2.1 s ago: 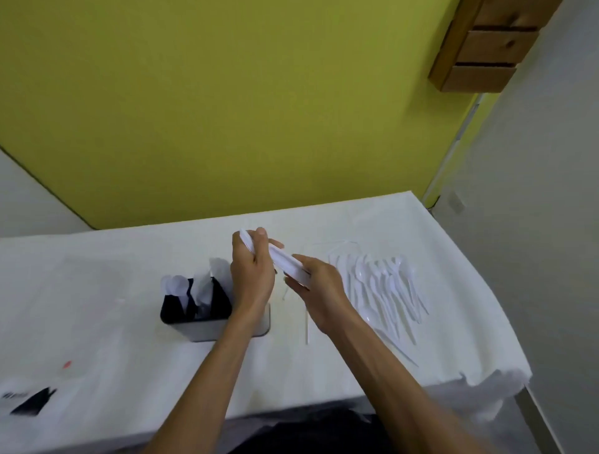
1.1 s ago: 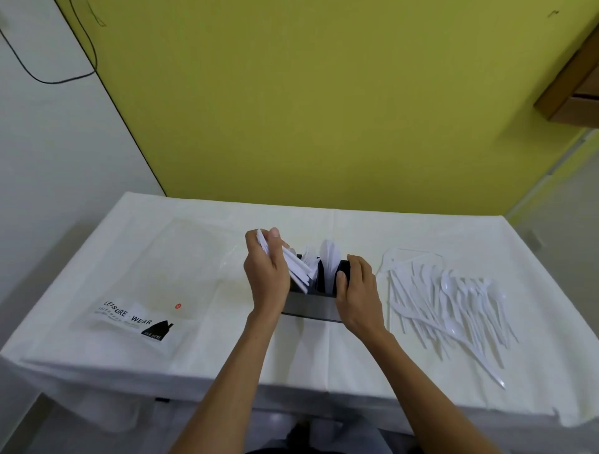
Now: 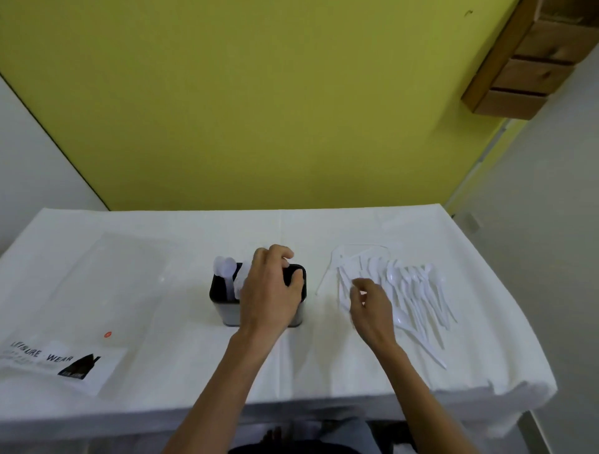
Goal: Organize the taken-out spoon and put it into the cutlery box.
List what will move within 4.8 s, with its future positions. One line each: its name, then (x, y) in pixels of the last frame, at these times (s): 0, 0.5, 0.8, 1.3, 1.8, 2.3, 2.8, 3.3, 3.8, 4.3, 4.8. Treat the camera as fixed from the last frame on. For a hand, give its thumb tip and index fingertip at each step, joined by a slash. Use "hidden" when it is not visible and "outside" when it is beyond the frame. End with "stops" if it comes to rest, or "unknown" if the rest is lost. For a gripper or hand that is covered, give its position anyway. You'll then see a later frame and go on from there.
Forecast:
bunch of white plastic spoons: hidden hidden hidden (388, 290) (370, 300) (382, 306) (382, 297) (381, 306) (372, 303) (375, 305) (385, 306)
left hand: (296, 269)/(290, 255) (371, 308)/(370, 321) (379, 307)/(373, 319) (396, 276)/(398, 287) (376, 277)/(381, 275) (410, 280)/(403, 287) (376, 266)/(378, 273) (413, 270)/(396, 275) (377, 271)/(383, 269) (389, 269)/(393, 270) (403, 271)/(398, 275)
right hand: (355, 288)/(355, 280) (384, 318)/(387, 316) (417, 330)/(420, 323) (412, 296)/(411, 301) (411, 306)/(418, 308) (425, 301)/(420, 302) (410, 307)/(417, 310) (408, 300)/(411, 306) (427, 313)/(435, 315) (407, 294)/(418, 305) (438, 308)/(439, 312)

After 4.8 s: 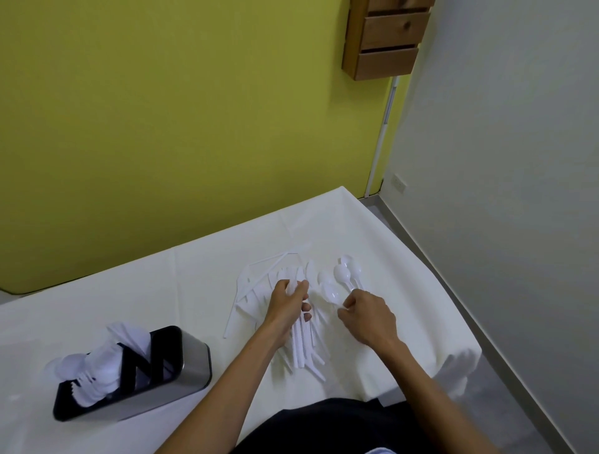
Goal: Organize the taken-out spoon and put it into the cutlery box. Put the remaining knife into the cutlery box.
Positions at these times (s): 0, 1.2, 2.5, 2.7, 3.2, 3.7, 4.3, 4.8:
bunch of white plastic spoons: (299, 326) (221, 289) (62, 378) (63, 377) stops
bunch of white plastic spoons: (348, 278) (348, 278) (348, 278) (348, 278) (348, 278) (348, 278) (313, 302) (310, 305)
left hand: (305, 283)/(303, 287) (206, 240)/(205, 253) (74, 384)/(48, 376) (41, 375)/(25, 360) (241, 334)/(251, 331) (293, 323)/(307, 317) (299, 283)/(308, 283) (315, 269)/(318, 278)
right hand: (349, 311)/(353, 313) (246, 309)/(225, 322) (151, 357)/(155, 332) (142, 358)/(145, 343) (280, 331)/(278, 315) (327, 306)/(332, 298) (355, 298)/(356, 296) (333, 302)/(329, 311)

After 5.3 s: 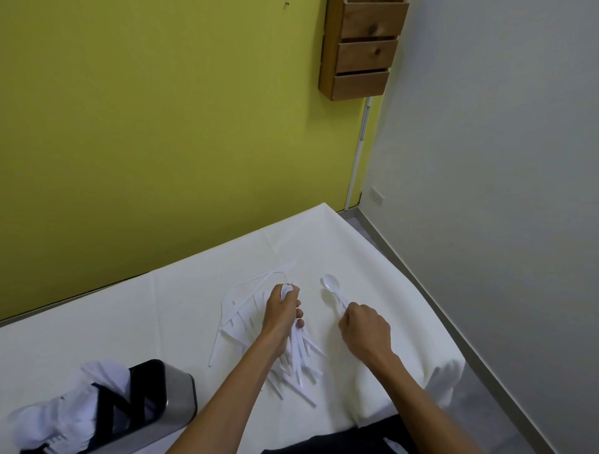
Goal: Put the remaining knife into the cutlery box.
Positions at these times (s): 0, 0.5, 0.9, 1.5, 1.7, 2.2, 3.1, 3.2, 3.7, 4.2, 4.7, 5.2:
bunch of white plastic spoons: (294, 328) (292, 332) (287, 327) (223, 327) (150, 359) outside (27, 433) stops
bunch of white plastic knives: hidden hidden hidden hidden hidden hidden (276, 330) (276, 330) (276, 330) (290, 324) (270, 342) (261, 346)
left hand: (294, 294)/(298, 292) (287, 297)/(290, 300) (279, 274)/(276, 289) (191, 281)/(196, 308) (77, 322)/(95, 351) outside (49, 408)/(9, 415) (49, 413)/outside (234, 345)/(236, 323) (272, 346)/(269, 363) (277, 301)/(265, 313) (255, 304)/(264, 315)
right hand: (354, 319)/(357, 325) (351, 314)/(360, 310) (304, 327)/(310, 326) (247, 346)/(232, 340) (182, 360)/(164, 358) (152, 392)/(160, 349) (144, 387)/(160, 348) (158, 378)/(176, 345) (287, 366)/(305, 342) (314, 342)/(320, 352) (281, 346)/(279, 327) (294, 334)/(300, 335)

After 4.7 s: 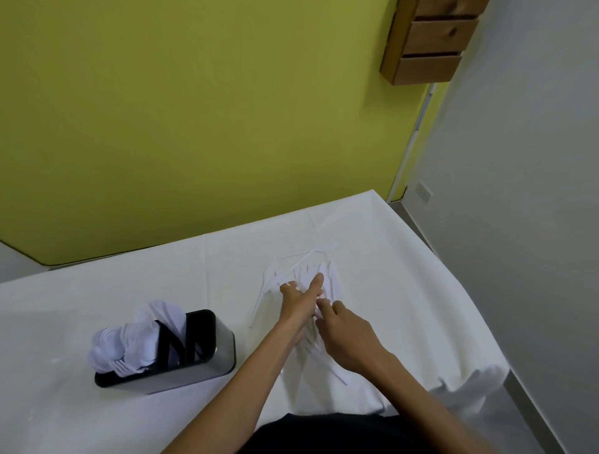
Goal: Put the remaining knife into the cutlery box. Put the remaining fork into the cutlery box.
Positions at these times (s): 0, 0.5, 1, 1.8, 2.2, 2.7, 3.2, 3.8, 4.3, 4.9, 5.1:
bunch of white plastic knives: (309, 314) (299, 318) (305, 297) (302, 299) (285, 278) (266, 277) (129, 312) (154, 302) (172, 302) (169, 328) (169, 328)
left hand: (319, 277)/(305, 287) (297, 277)/(304, 289) (305, 265)/(310, 274) (309, 254)/(304, 270) (274, 247)/(282, 261) (255, 246)/(257, 264) (100, 278)/(104, 300) (146, 286)/(121, 288) (155, 284)/(152, 283) (277, 341)/(279, 339) (275, 341)/(276, 340)
right hand: (320, 319)/(319, 302) (331, 311)/(337, 313) (312, 309)/(325, 319) (321, 313)/(330, 320) (359, 280)/(348, 289) (289, 297)/(274, 297) (214, 311)/(206, 302) (205, 328)/(198, 308) (208, 323)/(203, 303) (313, 359)/(328, 353) (329, 356)/(340, 365)

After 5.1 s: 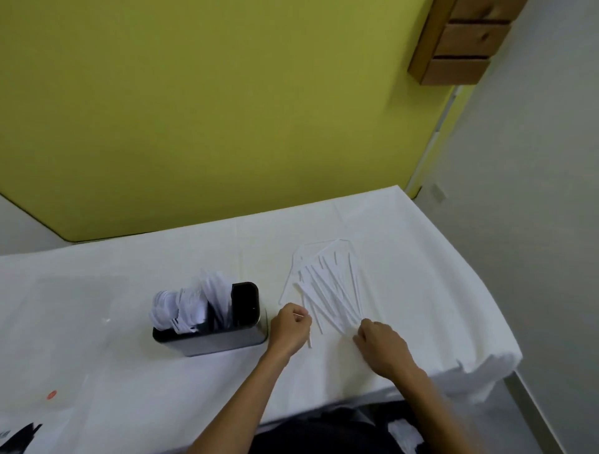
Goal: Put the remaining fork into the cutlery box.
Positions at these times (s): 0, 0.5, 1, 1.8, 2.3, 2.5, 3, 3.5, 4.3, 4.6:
bunch of white plastic knives: (332, 295) (327, 281) (345, 279) (316, 265) (334, 267) (330, 269) (281, 249) (222, 271) (199, 275) (207, 275)
left hand: (307, 316)/(308, 316) (307, 303)/(307, 303) (317, 291)/(315, 296) (307, 235)/(311, 245) (332, 233)/(338, 252) (352, 256)/(344, 266) (310, 229)/(299, 241) (241, 248)/(232, 264) (214, 256)/(201, 260) (223, 265)/(207, 262)
right hand: (357, 333)/(367, 341) (320, 315)/(346, 296) (356, 299)/(363, 304) (364, 257)/(355, 265) (377, 243)/(359, 246) (381, 205)/(376, 194) (347, 221)/(326, 230) (270, 272)/(254, 286) (263, 268)/(249, 281) (263, 268)/(249, 281)

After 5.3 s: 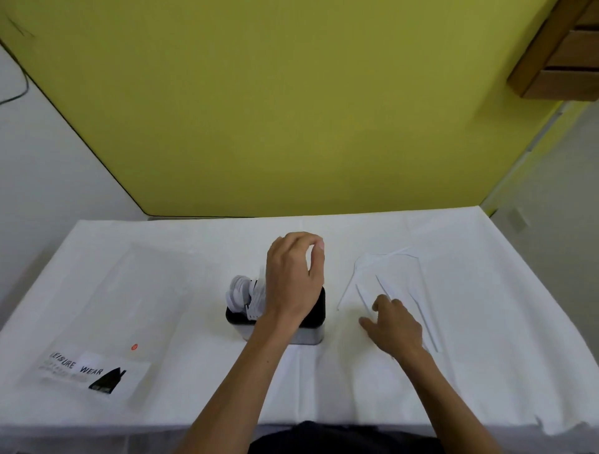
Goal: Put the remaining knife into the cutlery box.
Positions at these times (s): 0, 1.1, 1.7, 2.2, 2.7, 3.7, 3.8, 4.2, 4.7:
small bunch of white plastic knives: (388, 292) (375, 305) (364, 312) (368, 317) (340, 284) (353, 302) (357, 305) (351, 294) (354, 303)
thin white plastic knife: (347, 287) (347, 287) (347, 287) (347, 287) (364, 273) hidden hidden hidden hidden
thin white plastic knife: (386, 256) (386, 256) (386, 256) (386, 256) (386, 256) (390, 278) (392, 283) hidden hidden
thin white plastic knife: hidden (422, 245) (422, 245) (422, 245) (422, 245) (422, 245) (422, 245) (405, 249) (427, 276)
left hand: (315, 244)/(320, 243) (403, 292)/(384, 300) (374, 292)/(376, 296) (391, 287)/(381, 302) (336, 260)/(338, 265) (359, 263)/(362, 283) (370, 265)/(367, 284) (360, 260)/(359, 275) (370, 276)/(367, 286)
right hand: (362, 316)/(376, 307) (405, 326)/(410, 331) (410, 316)/(416, 322) (390, 323)/(397, 330) (356, 285)/(371, 289) (409, 277)/(412, 280) (403, 287)/(407, 293) (400, 263)/(395, 253) (420, 302)/(418, 294)

